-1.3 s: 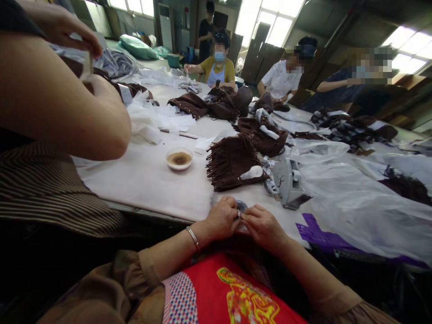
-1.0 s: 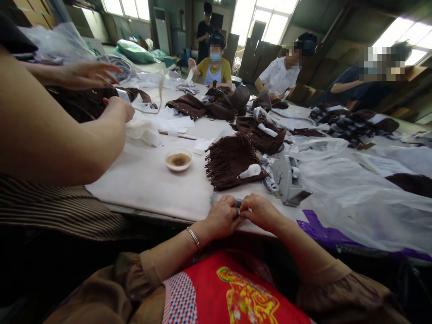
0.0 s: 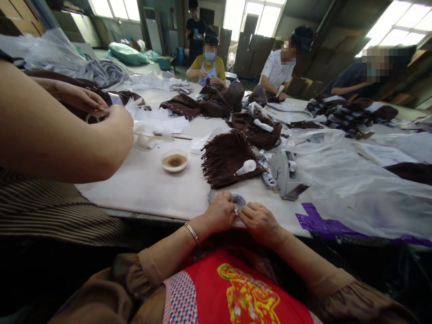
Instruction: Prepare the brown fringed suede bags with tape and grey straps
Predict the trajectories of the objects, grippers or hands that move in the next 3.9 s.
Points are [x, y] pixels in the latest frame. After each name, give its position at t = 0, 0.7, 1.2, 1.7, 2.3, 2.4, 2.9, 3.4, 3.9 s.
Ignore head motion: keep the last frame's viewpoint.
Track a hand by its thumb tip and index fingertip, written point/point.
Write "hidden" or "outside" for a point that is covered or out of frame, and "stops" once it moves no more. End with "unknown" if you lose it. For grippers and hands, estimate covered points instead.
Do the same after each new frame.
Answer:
coiled grey strap: [238, 202] [238, 198] [241, 193] [244, 197] [244, 194] [244, 194] [243, 192] [244, 192] [246, 192]
small piece of clear tape: hidden hidden hidden hidden [291, 198] [273, 204] [247, 201] [246, 203] [245, 196]
left hand: [236, 213]/[234, 215] [243, 197]/[234, 202] [244, 199]/[241, 205] [250, 203]/[245, 208] [249, 201]/[246, 205] [248, 201]/[246, 204] [245, 204]/[245, 206] [245, 205]/[247, 207] [245, 198]/[242, 207]
right hand: [240, 218]/[239, 218] [245, 202]/[238, 195] [318, 171]/[311, 176] [310, 176]/[308, 181] [291, 198]/[291, 203] [277, 203]/[273, 208] [248, 201]/[250, 213] [247, 205]/[247, 208] [247, 201]/[248, 209]

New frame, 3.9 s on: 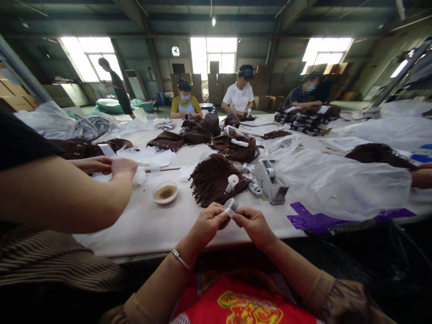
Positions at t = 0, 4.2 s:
left hand: [230, 213]/[230, 223] [223, 114]/[223, 114]
right hand: [231, 215]/[236, 223] [267, 119]/[253, 127]

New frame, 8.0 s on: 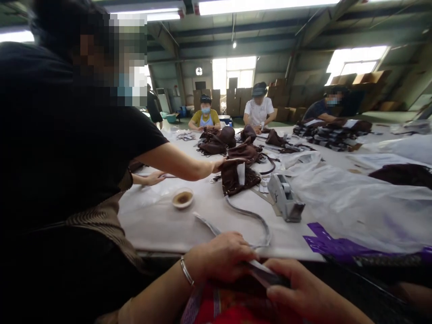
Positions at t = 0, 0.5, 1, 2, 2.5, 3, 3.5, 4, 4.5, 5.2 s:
long grey wrapped strap: [260, 268] [256, 313] [265, 270] [249, 250] [248, 245] [254, 250] [255, 248] [252, 248] [233, 240] [246, 251]
left hand: [252, 281]/[258, 274] outside/[219, 316] outside [223, 195]/[225, 196] [226, 195]/[229, 196] [224, 192]/[225, 190] [228, 200]/[229, 198] [236, 233]/[242, 234] [209, 218]/[218, 217] [239, 250]/[237, 249]

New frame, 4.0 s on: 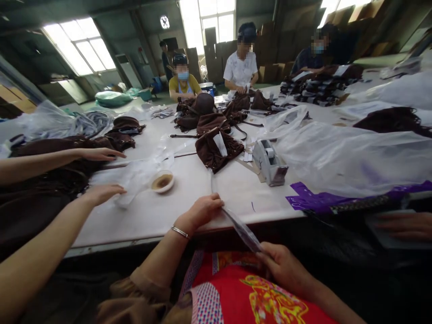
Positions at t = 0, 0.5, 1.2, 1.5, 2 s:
long grey wrapped strap: [235, 221] [215, 217] [228, 226] [204, 214] [163, 232]
left hand: [219, 210]/[225, 210] [189, 200]/[199, 197] [220, 226]/[219, 225] [178, 207]/[180, 212] [219, 216]/[222, 215]
right hand: [256, 255]/[261, 268] [257, 248]/[264, 258] [238, 230]/[245, 239] [264, 242]/[268, 249] [234, 212]/[234, 213]

